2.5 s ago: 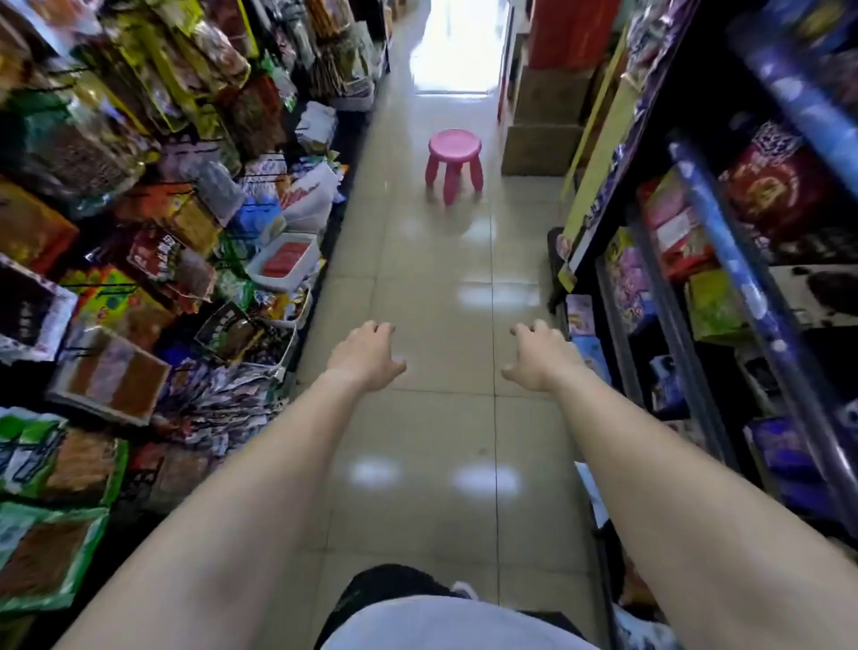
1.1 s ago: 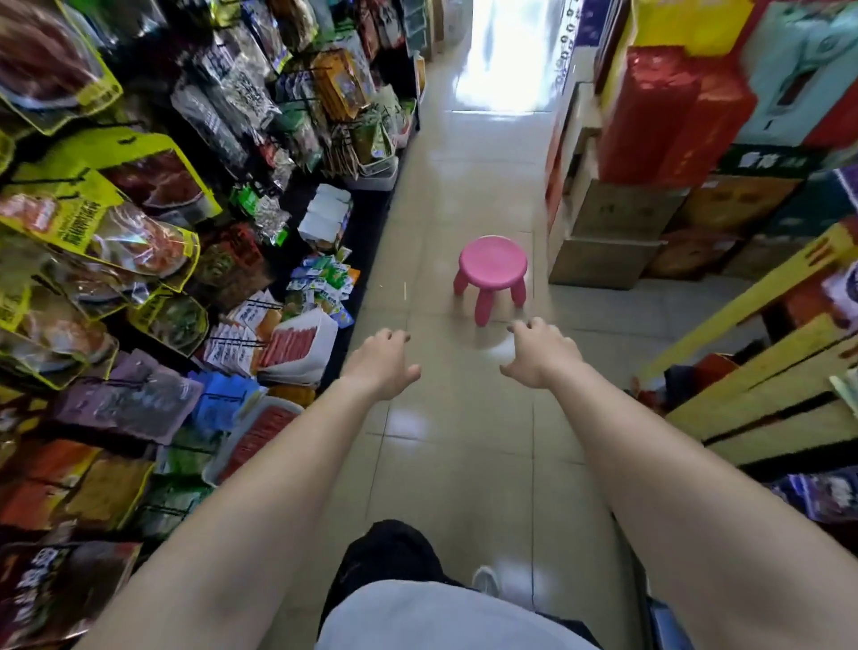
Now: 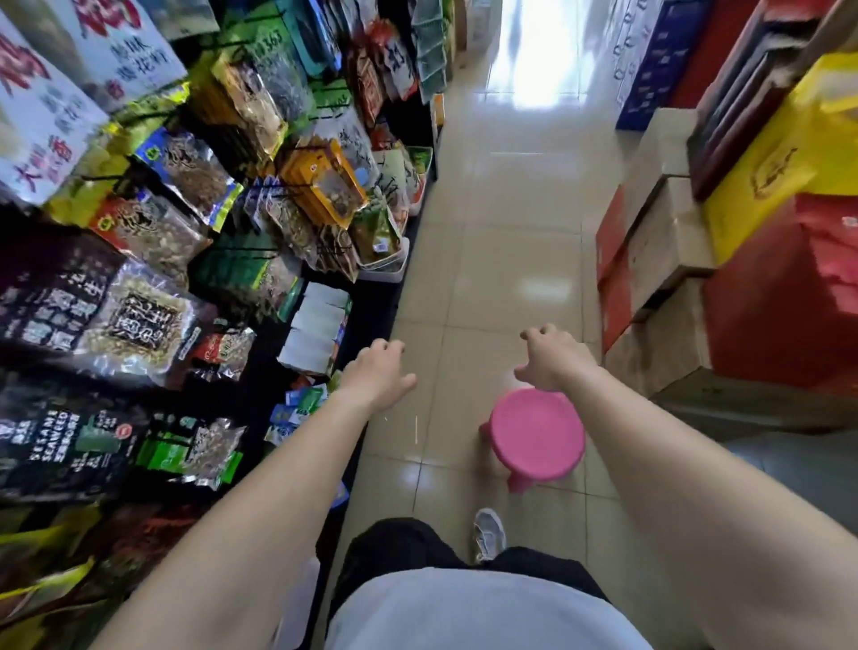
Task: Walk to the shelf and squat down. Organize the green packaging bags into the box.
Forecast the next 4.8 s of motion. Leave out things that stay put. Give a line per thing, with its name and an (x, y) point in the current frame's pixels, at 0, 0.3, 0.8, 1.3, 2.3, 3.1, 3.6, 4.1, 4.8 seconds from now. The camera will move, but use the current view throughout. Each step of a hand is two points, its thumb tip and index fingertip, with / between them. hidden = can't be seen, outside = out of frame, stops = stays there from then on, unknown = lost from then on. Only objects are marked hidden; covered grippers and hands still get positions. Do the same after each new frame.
left hand: (413, 375)/(399, 347) (408, 281)/(397, 264) (400, 187)/(391, 180) (382, 172)/(366, 175) (353, 285)/(333, 301) (334, 407)/(312, 416) (362, 418)/(338, 423) (354, 409)/(330, 412) (321, 435)/(302, 437)
right hand: (515, 372)/(529, 339) (484, 274)/(496, 248) (451, 178)/(462, 161) (413, 150)/(406, 143) (357, 231)/(334, 235) (343, 379)/(324, 375) (377, 385)/(357, 376) (371, 387)/(353, 378) (334, 404)/(314, 400)

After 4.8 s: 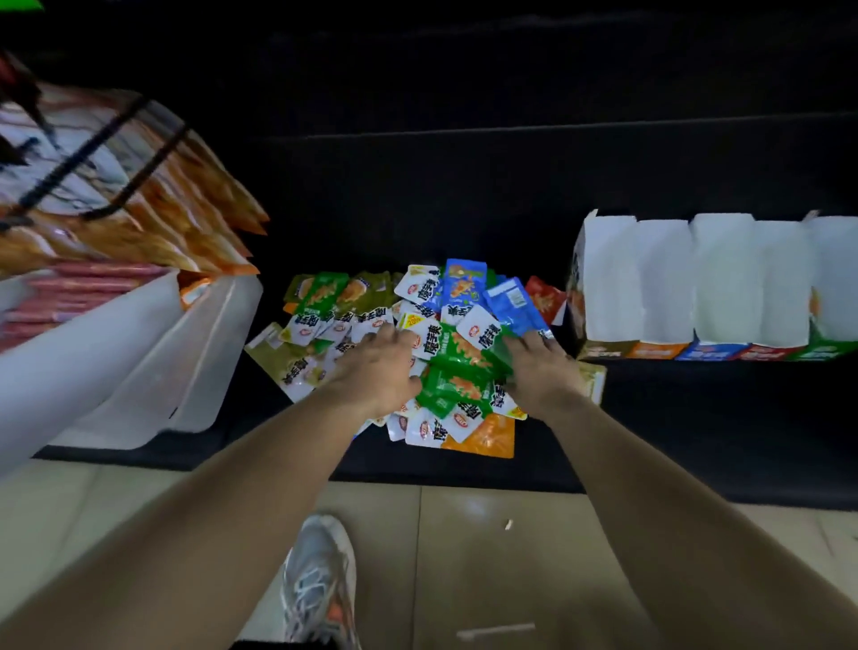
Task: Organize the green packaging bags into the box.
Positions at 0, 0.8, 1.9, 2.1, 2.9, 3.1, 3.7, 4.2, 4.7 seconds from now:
stack of green snack packets: (436, 379) (377, 377) (385, 376) (385, 389) (398, 401) (398, 410) (397, 409) (448, 389) (426, 401)
green snack packet: (460, 399) (460, 399) (460, 399) (460, 399) (474, 393) (481, 400) (512, 415) (497, 420) (441, 396)
left hand: (421, 378)/(410, 333) (385, 376)/(376, 365) (385, 371)/(375, 359) (384, 383)/(373, 367) (397, 394)/(387, 376) (397, 402)/(390, 381) (400, 400)/(391, 380) (451, 393)/(440, 349) (439, 398)/(433, 369)
right hand: (511, 387)/(509, 336) (470, 375)/(461, 361) (461, 386)/(481, 357) (461, 389)/(488, 344) (482, 409)/(488, 375) (487, 419)/(502, 374) (515, 423)/(513, 393) (503, 415)/(506, 383) (450, 381)/(492, 343)

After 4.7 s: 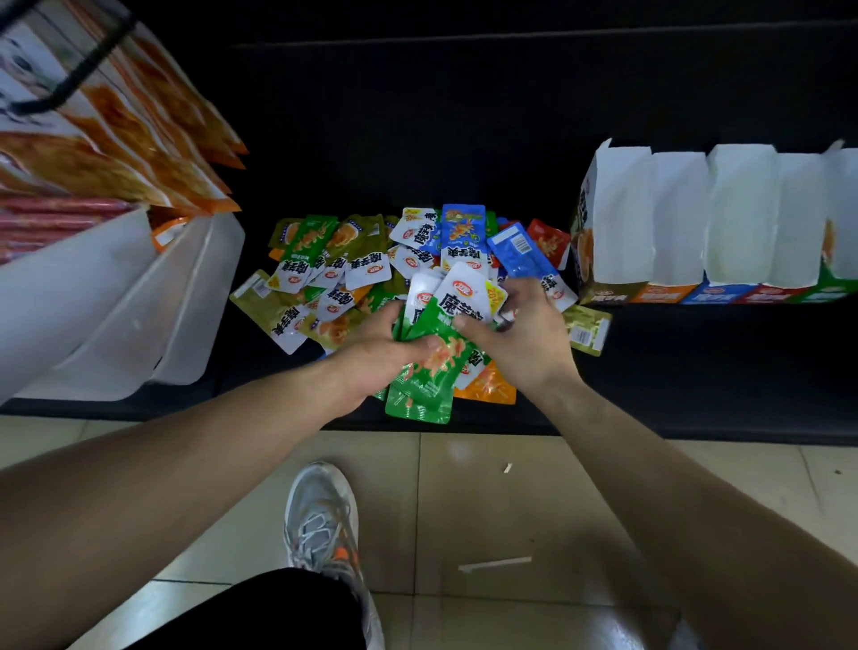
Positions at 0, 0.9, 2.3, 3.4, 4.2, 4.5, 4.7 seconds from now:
stack of green snack packets: (429, 346) (368, 347) (434, 329) (427, 311) outside (810, 293) (795, 290)
green snack packet: hidden (445, 329) (465, 340) hidden hidden hidden hidden
green snack packet: hidden hidden (517, 330) (538, 336) outside hidden hidden
left hand: (442, 342)/(436, 313) (376, 343)/(358, 332) (453, 328)/(433, 312) (442, 306)/(395, 267) outside (786, 236)/(731, 225) (797, 273)/(744, 211)
right hand: (454, 324)/(497, 285) (437, 322)/(490, 326) (465, 355)/(476, 374) (536, 341)/(544, 342) outside outside/(856, 238) (843, 307)/(816, 248)

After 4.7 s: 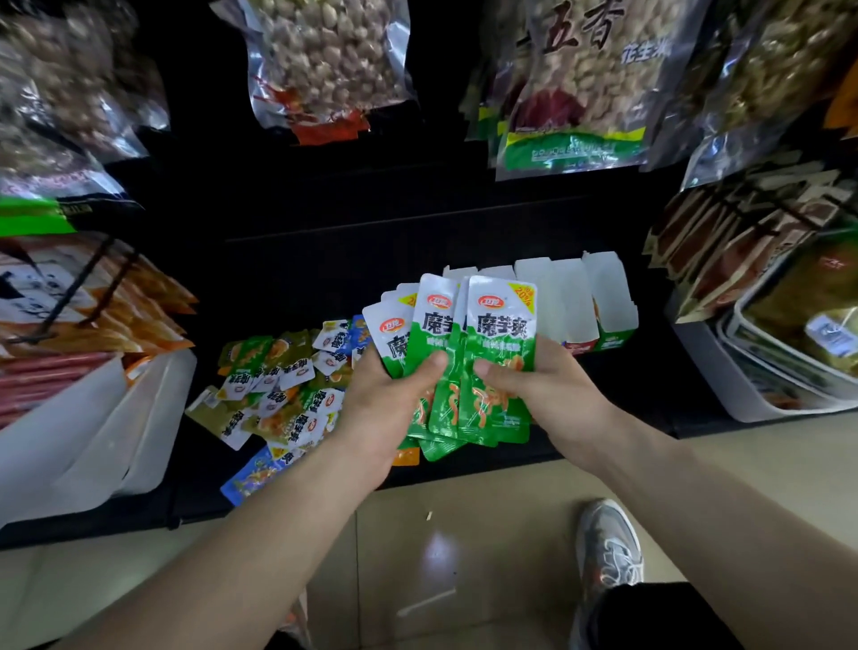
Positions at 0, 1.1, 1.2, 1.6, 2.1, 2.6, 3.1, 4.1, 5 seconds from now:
stack of green snack packets: (459, 360) (478, 380) (479, 376) (475, 365) (491, 360) (571, 359) (637, 358) (629, 271) (607, 292)
left hand: (447, 355)/(429, 331) (459, 355)/(438, 339) (443, 340)/(429, 332) (436, 359)/(413, 350) (444, 362)/(416, 331) (585, 369)/(555, 343) (653, 366)/(621, 340) (631, 284)/(607, 264) (608, 297)/(597, 257)
right hand: (471, 366)/(477, 339) (480, 384)/(479, 352) (483, 379)/(479, 352) (495, 371)/(497, 346) (503, 361)/(505, 340) (585, 371)/(560, 365) (663, 356)/(649, 372) (614, 356)/(612, 355) (604, 368)/(601, 366)

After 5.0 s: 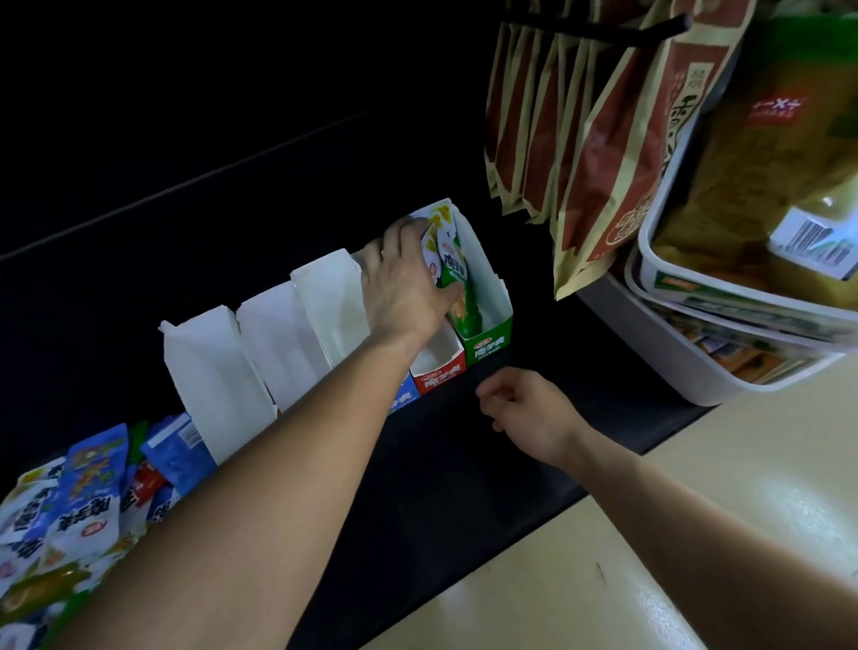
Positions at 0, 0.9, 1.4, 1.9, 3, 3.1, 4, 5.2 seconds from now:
green snack packet: hidden outside outside outside (260, 637) outside hidden outside
left hand: (457, 281)/(418, 224) (182, 507)/(169, 397) outside outside outside/(56, 643) outside unknown
right hand: (484, 398)/(477, 397) (328, 478)/(346, 413) outside outside (249, 642)/(248, 594) outside/(219, 625) unknown

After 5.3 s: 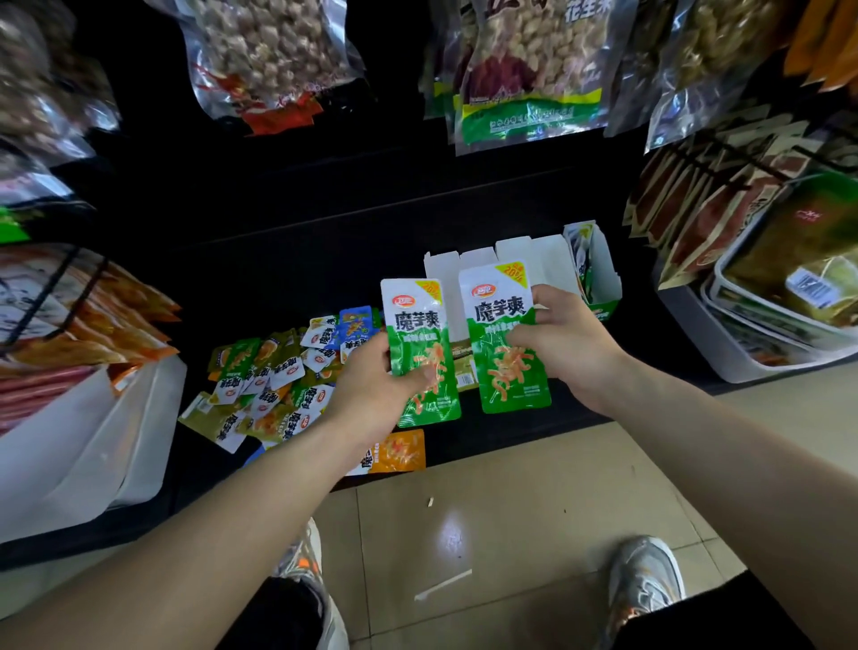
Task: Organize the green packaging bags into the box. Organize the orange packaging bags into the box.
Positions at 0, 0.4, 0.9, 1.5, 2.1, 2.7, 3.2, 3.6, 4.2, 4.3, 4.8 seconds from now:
green snack packet: (420, 352) (429, 343) (519, 339) (590, 249) (599, 258) (598, 265) (600, 263) (588, 277) stops
green snack packet: (504, 336) (461, 343) (524, 339) (594, 249) (602, 258) (600, 265) (601, 263) (588, 277) stops
left hand: (437, 367)/(425, 350) (459, 361)/(451, 339) (526, 347)/(520, 331) (599, 259)/(586, 248) (594, 275)/(582, 260) (602, 278)/(589, 268) (605, 276)/(592, 250) (583, 257)/(570, 219) (448, 339)/(442, 314) (398, 371)/(394, 348) (348, 494)/(337, 465)
right hand: (506, 338)/(497, 310) (464, 344)/(478, 328) (591, 371)/(614, 384) (627, 357)/(623, 359) (623, 363)/(617, 365) (615, 362)/(611, 360) (605, 359)/(603, 357) (597, 360)/(594, 359) (514, 330)/(513, 320) (481, 346)/(485, 339) (395, 467)/(393, 440)

